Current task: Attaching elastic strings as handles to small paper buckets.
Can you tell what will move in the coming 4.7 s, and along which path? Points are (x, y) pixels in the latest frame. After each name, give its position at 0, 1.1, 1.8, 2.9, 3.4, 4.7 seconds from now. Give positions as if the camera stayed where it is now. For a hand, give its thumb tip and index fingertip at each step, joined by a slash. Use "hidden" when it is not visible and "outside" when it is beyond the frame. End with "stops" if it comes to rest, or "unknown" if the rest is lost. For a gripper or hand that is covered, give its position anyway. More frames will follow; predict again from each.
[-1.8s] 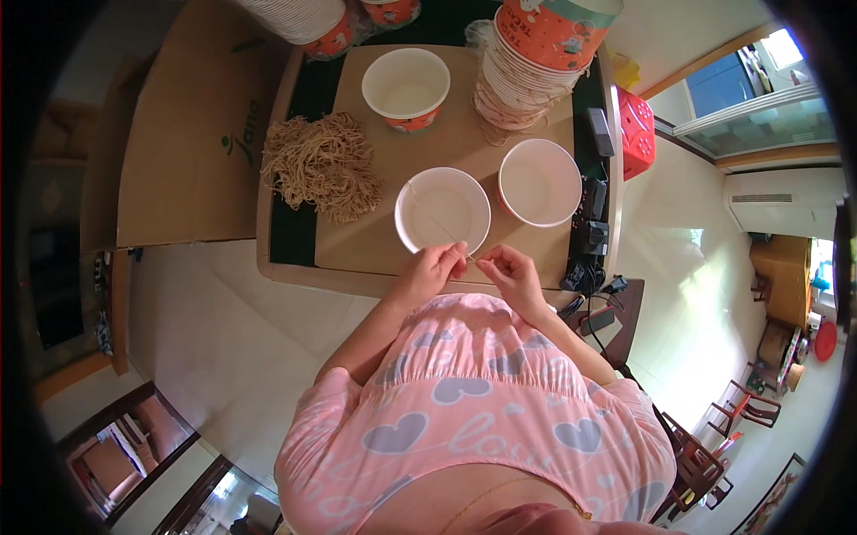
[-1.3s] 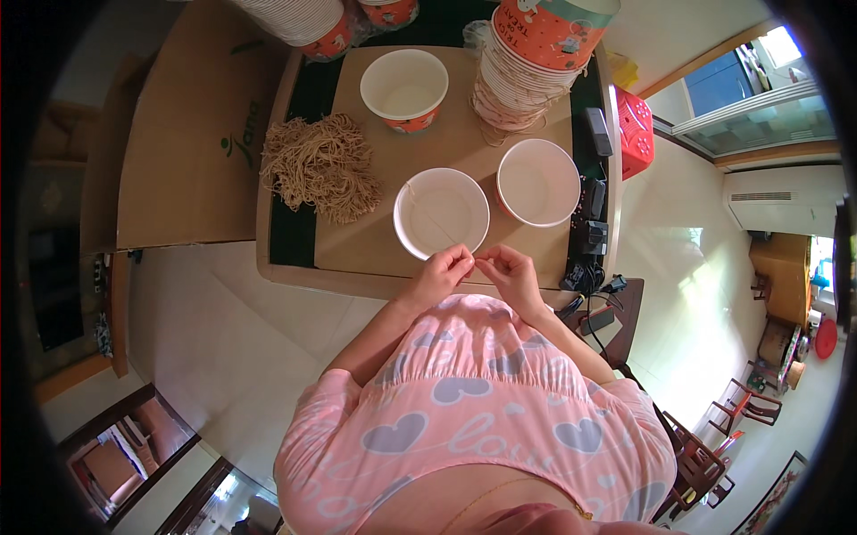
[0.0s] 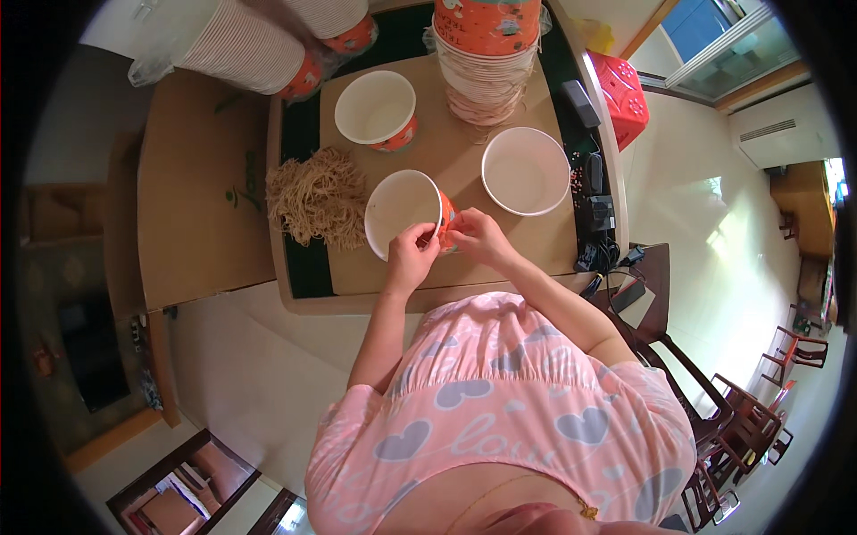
orange and green paper bucket: (407, 214) (420, 225) (436, 234) (440, 242) (440, 236) (449, 234)
tan elastic string: (441, 238) (467, 236) (462, 228) (462, 264) (471, 252) (482, 263)
left hand: (437, 238)/(438, 227) (460, 237)/(462, 233) (463, 230)/(464, 232) (444, 291)/(447, 281) (472, 259)/(470, 228) (475, 252)/(471, 252)
right hand: (450, 236)/(454, 232) (470, 236)/(472, 237) (468, 232)/(471, 227) (477, 251)/(477, 248) (479, 257)/(477, 252) (486, 244)/(495, 247)

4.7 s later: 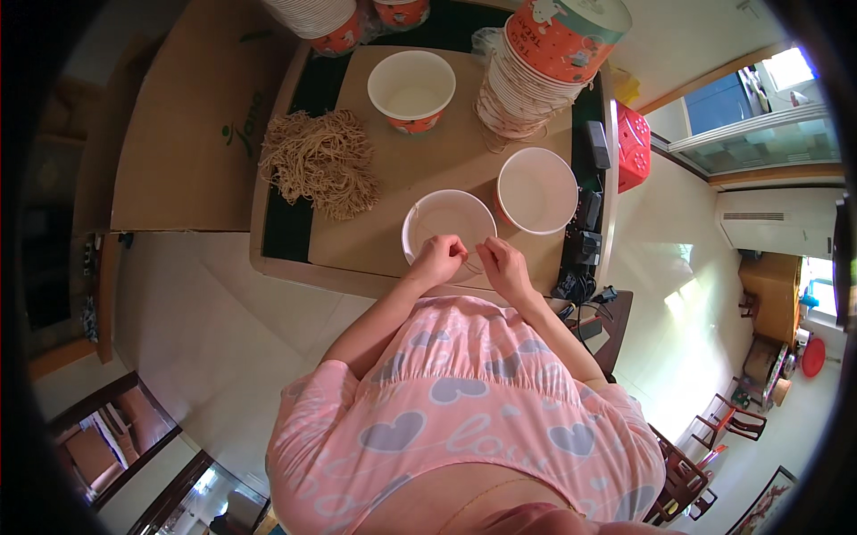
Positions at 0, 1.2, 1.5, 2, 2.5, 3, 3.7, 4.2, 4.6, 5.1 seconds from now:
tan elastic string: (471, 266) (477, 263) (476, 257) (476, 248) (472, 249) (474, 249) (463, 262) stops
right hand: (482, 249)/(490, 254) (484, 253)/(484, 251) (486, 251)/(484, 250) (481, 253)/(480, 247) (478, 254)/(478, 249) (478, 253)/(482, 249) (473, 268)/(472, 257) (469, 272)/(466, 249) (469, 265)/(473, 255) (473, 264)/(475, 258)

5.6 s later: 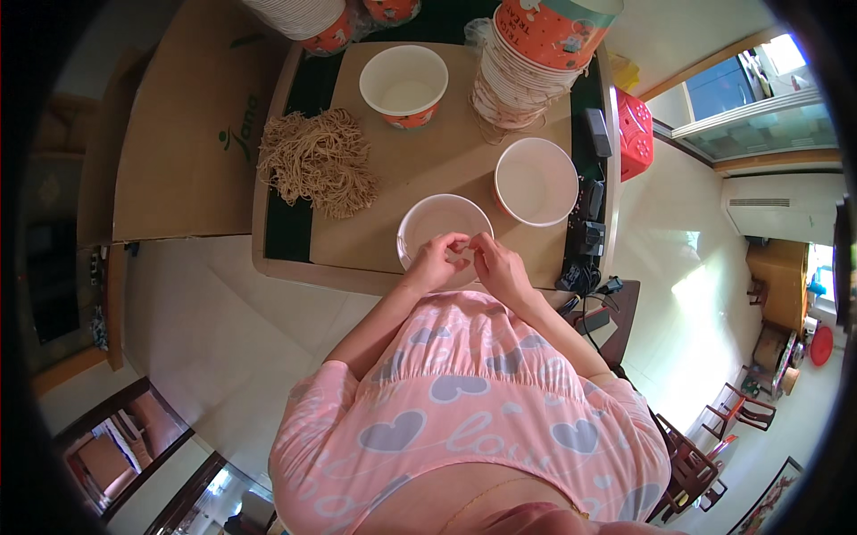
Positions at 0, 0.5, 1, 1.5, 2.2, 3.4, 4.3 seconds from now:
orange and green paper bucket: (445, 233) (445, 232) (444, 234) (445, 234) (443, 235) (445, 248) (426, 260)
tan elastic string: (469, 250) (474, 254) (463, 251) (458, 250) (460, 247) (471, 250) (397, 215)
left hand: (466, 259)/(466, 247) (471, 256)/(472, 247) (457, 248)/(459, 246) (458, 251)/(457, 244) (456, 245)/(454, 242) (452, 260)/(452, 265) (387, 212)/(384, 216)
right hand: (478, 255)/(477, 246) (483, 255)/(480, 248) (471, 254)/(472, 248) (471, 254)/(473, 248) (470, 255)/(471, 250) (494, 253)/(496, 248) (431, 240)/(433, 206)

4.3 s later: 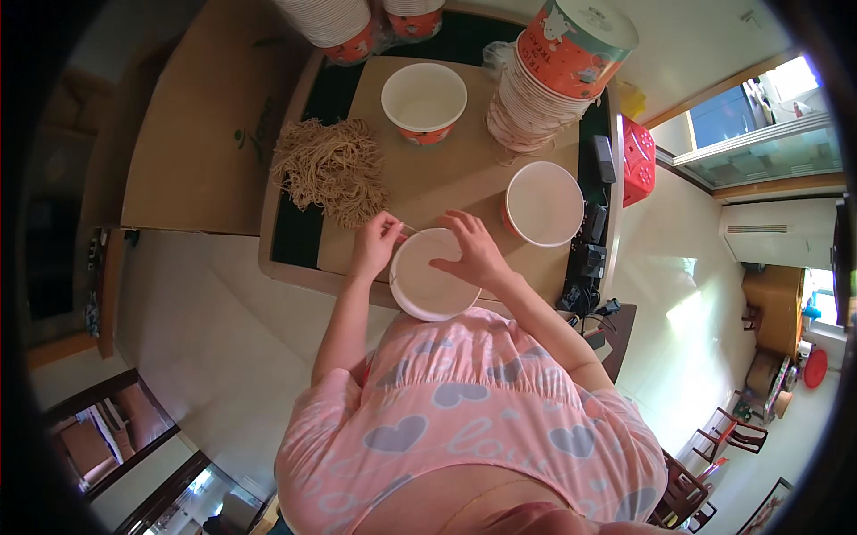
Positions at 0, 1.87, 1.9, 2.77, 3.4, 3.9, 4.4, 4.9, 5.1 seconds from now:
orange and green paper bucket: (435, 274) outside outside outside outside (589, 34) (585, 44) (575, 49) (575, 49)
orange and green paper bucket: (544, 205) (544, 205) (544, 205) (544, 205) (544, 205) (544, 205) (544, 205) (492, 208) (484, 211)
tan elastic string: (408, 229) hidden hidden hidden hidden (610, 108) hidden hidden hidden
left hand: (399, 224)/(396, 228) (651, 12)/outside (650, 11)/outside (656, 2)/outside outside (603, 36)/(614, 28) (565, 58)/(580, 33) (354, 213)/(352, 209) (371, 209)/(369, 208)
right hand: (442, 255)/(446, 222) (659, 29)/(660, 8) (657, 28)/(657, 7) (627, 68)/(631, 65) (598, 103)/(604, 82) (612, 118)/(620, 115) (590, 145)/(594, 131) (531, 218)/(533, 202) (523, 218)/(530, 200)

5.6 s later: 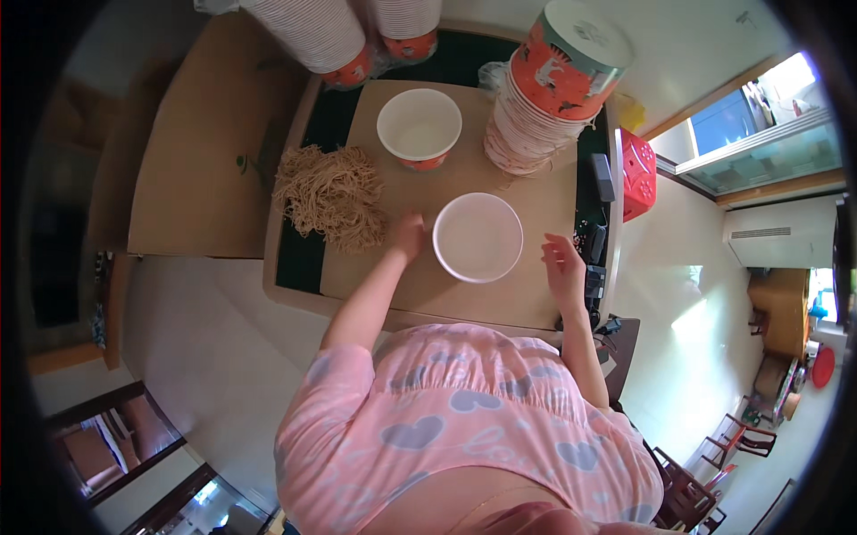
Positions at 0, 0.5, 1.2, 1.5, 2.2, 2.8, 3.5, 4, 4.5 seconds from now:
orange and green paper bucket: (478, 237) (478, 237) (484, 236) (468, 228) (451, 235) (460, 237) (465, 253) (466, 244) (468, 242)
tan elastic string: hidden (452, 288) (467, 290) (466, 290) (470, 288) (486, 289) (462, 309) (472, 304) (472, 302)
left hand: (420, 227)/(423, 216) (482, 335)/(484, 327) (446, 258)/(454, 250) (453, 262)/(453, 259) (464, 271)/(472, 258) (488, 266)/(491, 263) (488, 257)/(488, 260) (490, 257)/(486, 256) (494, 261)/(493, 259)
right hand: (550, 251)/(549, 238) (474, 305)/(454, 297) (493, 289)/(496, 291) (487, 282)/(487, 282) (478, 271)/(476, 269) (492, 269)/(490, 264) (478, 283)/(479, 277) (498, 260)/(500, 258) (497, 256)/(494, 253)

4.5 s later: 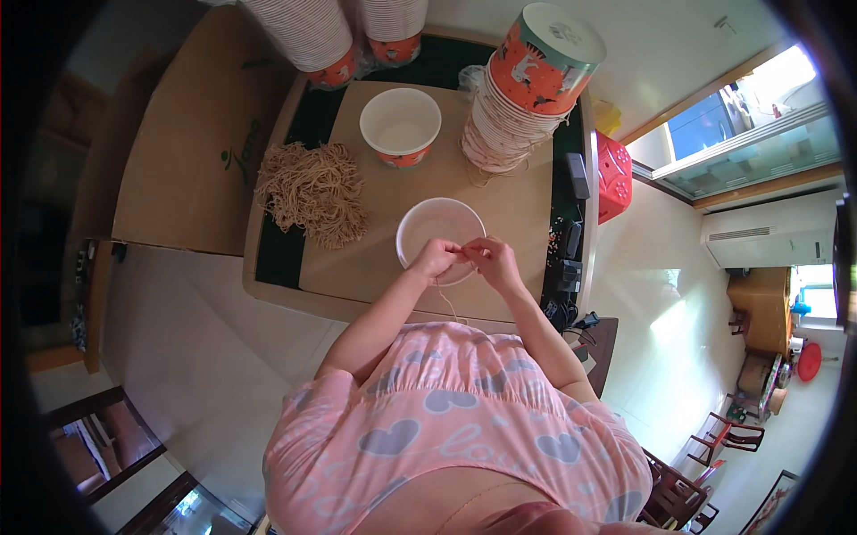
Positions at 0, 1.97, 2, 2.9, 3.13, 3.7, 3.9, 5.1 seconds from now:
left hand: (467, 256)/(466, 254) (465, 258)/(462, 255) (465, 258)/(463, 257) (454, 247)/(458, 252) (457, 250)/(461, 252) (458, 253)/(461, 252) (461, 253)/(461, 252) (438, 262)/(436, 260)
right hand: (469, 251)/(466, 248) (471, 256)/(471, 255) (471, 256)/(471, 255) (470, 257)/(465, 247) (472, 255)/(469, 248) (468, 256)/(471, 253) (468, 256)/(471, 253) (454, 264)/(456, 260)

